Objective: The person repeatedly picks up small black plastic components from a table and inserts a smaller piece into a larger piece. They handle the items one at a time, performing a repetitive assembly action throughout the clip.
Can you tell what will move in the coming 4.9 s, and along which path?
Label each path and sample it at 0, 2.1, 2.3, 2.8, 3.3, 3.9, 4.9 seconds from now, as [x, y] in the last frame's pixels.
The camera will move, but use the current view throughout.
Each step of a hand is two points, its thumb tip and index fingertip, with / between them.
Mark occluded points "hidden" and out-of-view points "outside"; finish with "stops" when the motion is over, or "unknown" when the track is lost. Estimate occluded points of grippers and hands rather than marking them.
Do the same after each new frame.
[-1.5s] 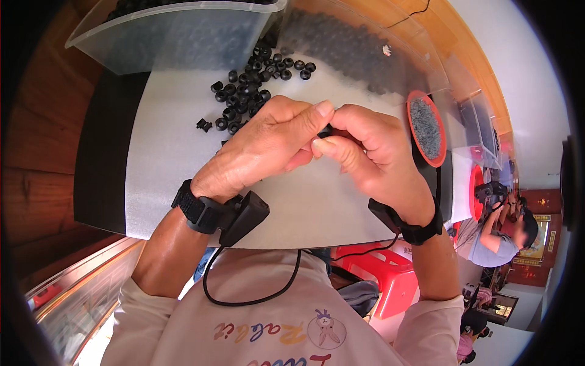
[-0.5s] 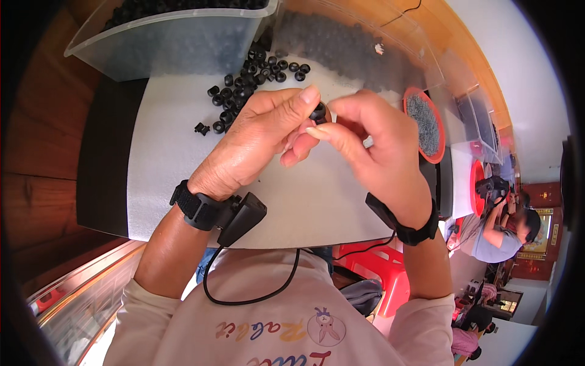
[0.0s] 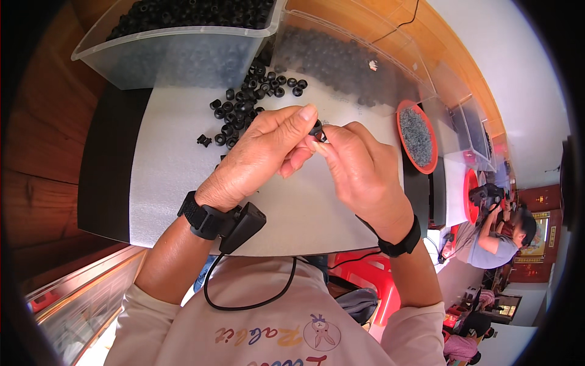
black round plastic cap: [316, 129] [324, 158] [314, 139] [319, 153] [383, 76] hidden hidden
black round plastic cap: [279, 91] [279, 91] [279, 91] [279, 91] [279, 91] [279, 91] [288, 118]
left hand: [310, 105]/[312, 147] [325, 136]/[307, 175] [314, 116]/[307, 158] [327, 127]/[301, 170] [287, 89]/[306, 147] [210, 62]/[238, 88] [219, 66]/[243, 85]
right hand: [318, 146]/[328, 139] [312, 167]/[309, 147] [322, 157]/[320, 116] [314, 167]/[314, 141] [377, 88]/[383, 80] [323, 109]/[309, 100] [299, 123]/[292, 111]

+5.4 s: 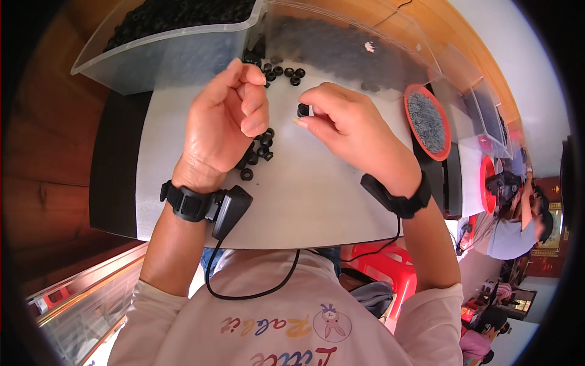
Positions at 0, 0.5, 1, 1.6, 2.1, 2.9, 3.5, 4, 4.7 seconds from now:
black round plastic cap: [303, 110] [339, 91] [315, 86] [316, 95] [316, 96] [296, 91] [299, 87] [217, 68] [243, 68]
tiny metal spring clip: hidden hidden hidden [337, 101] [322, 89] hidden hidden hidden hidden
left hand: [234, 64]/[260, 80] [322, 71]/[336, 105] [301, 72]/[317, 98] [303, 82]/[318, 109] [302, 84]/[318, 107] [289, 81]/[305, 98] [285, 72]/[302, 100] [203, 59]/[229, 80] [230, 61]/[251, 76]
right hand: [307, 122]/[310, 108] [348, 107]/[341, 84] [357, 123]/[352, 117] [346, 110]/[340, 105] [331, 85]/[324, 86] [325, 125]/[311, 109] [345, 98]/[337, 59] [295, 150]/[292, 128] [289, 145]/[284, 121]

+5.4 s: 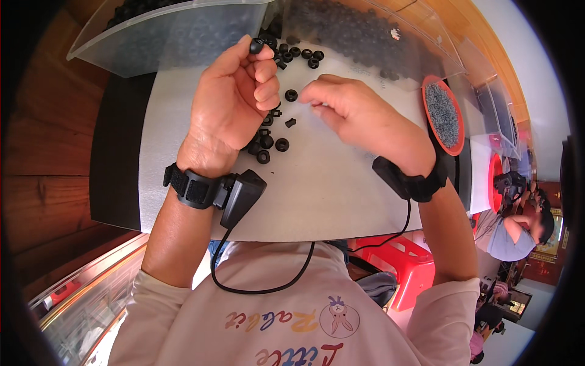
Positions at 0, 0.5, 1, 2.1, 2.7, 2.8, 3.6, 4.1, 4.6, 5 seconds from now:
black round plastic cap: [256, 46] [275, 55] [306, 70] [348, 96] [346, 97] [349, 98] [345, 93] [345, 97] [348, 102] [350, 109]
small black plastic insert: [291, 123] [313, 111] [342, 98] [363, 97] [356, 97] [357, 98] [355, 94] [358, 100] [359, 105] [361, 110]
left hand: [244, 39]/[267, 53] [256, 42]/[281, 66] [292, 52]/[312, 85] [343, 75]/[350, 109] [343, 79]/[345, 110] [346, 80]/[347, 112] [338, 66]/[346, 112] [339, 72]/[344, 114] [344, 79]/[350, 114] [353, 83]/[342, 124]
right hand: [320, 109]/[309, 101] [306, 131]/[298, 124] [343, 107]/[345, 103] [373, 104]/[372, 95] [364, 106]/[363, 98] [365, 108]/[363, 100] [361, 104]/[362, 96] [359, 111]/[366, 106] [364, 114]/[371, 111] [363, 120]/[370, 117]

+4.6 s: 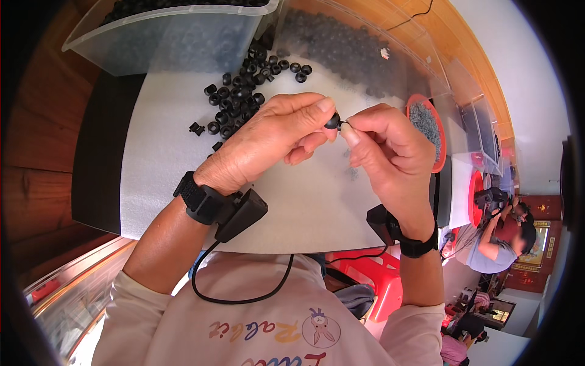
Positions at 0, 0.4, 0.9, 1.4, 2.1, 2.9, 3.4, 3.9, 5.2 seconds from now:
black round plastic cap: [333, 121] [335, 128] [337, 154] [329, 143] [331, 132] hidden hidden hidden hidden
black round plastic cap: [302, 108] [302, 108] [302, 108] [302, 108] [302, 108] [302, 108] [299, 108] [334, 100] [313, 96]
left hand: [331, 98]/[334, 132] [339, 104]/[325, 142] [347, 128]/[334, 165] [340, 113]/[318, 164] [332, 91]/[318, 150] [244, 49]/[277, 80] [232, 48]/[263, 69] [306, 84]/[314, 115] [295, 74]/[304, 102]
right hand: [348, 133]/[355, 131] [346, 139]/[354, 137] [342, 163]/[339, 135] [332, 147]/[329, 142] [325, 144]/[329, 121] [403, 22]/[404, 27] [303, 116]/[305, 104] [328, 115]/[337, 99] [382, 126]/[380, 122]

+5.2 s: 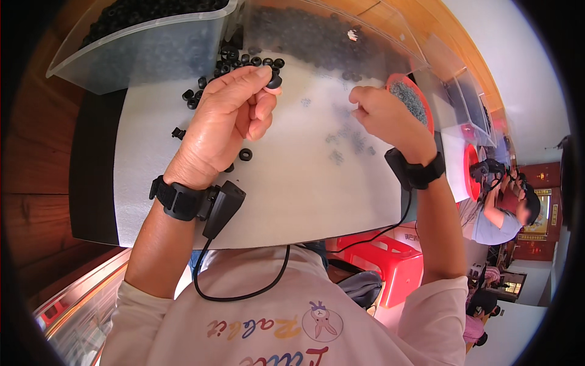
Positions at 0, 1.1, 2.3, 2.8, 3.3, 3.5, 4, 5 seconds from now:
black round plastic cap: [273, 81] [280, 89] [229, 57] [211, 53] [203, 52] [204, 52] [208, 54] [258, 77]
small black plastic insert: hidden hidden hidden hidden hidden hidden [238, 129] [299, 115]
left hand: [261, 66]/[273, 92] [273, 75]/[285, 98] [221, 48]/[240, 67] [197, 47]/[219, 62] [193, 45]/[216, 61] [194, 48]/[215, 63] [197, 47]/[221, 63] [250, 64]/[267, 89]
right hand: [361, 108]/[359, 104] [321, 90]/[315, 85] [299, 85]/[295, 80] [267, 108]/[262, 104] [252, 122]/[246, 117] [255, 130]/[247, 123] [263, 135]/[254, 128] [299, 126]/[299, 117]

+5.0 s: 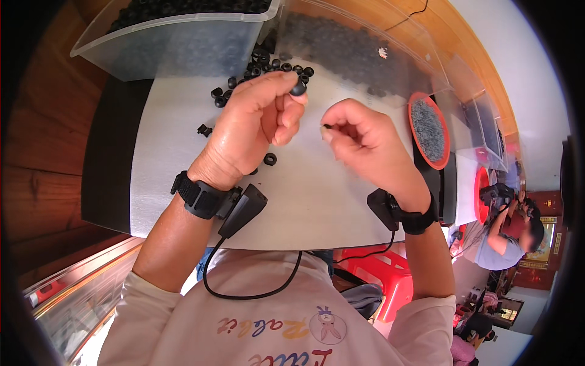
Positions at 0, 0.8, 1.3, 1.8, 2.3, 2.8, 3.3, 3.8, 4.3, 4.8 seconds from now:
black round plastic cap: [298, 88] [325, 122] [331, 125] [331, 123] [336, 143] [331, 143] [329, 137] [330, 130] [403, 23] hidden
small black plastic insert: [327, 126] [342, 123] [342, 125] [340, 125] [345, 149] hidden hidden hidden hidden hidden
left hand: [285, 72]/[300, 98] [321, 102]/[324, 132] [329, 105]/[331, 137] [331, 98]/[329, 141] [341, 118]/[336, 153] [340, 112]/[325, 161] [335, 117]/[320, 155] [329, 94]/[323, 145] [268, 51]/[306, 92] [109, 37]/[134, 40]
right hand: [326, 137]/[326, 128] [349, 129]/[350, 120] [350, 131]/[351, 126] [346, 134]/[347, 126] [343, 159]/[341, 120] [329, 160]/[332, 137] [328, 149]/[328, 138] [326, 144]/[328, 121] [407, 31]/[415, 32] [226, 162]/[217, 132]

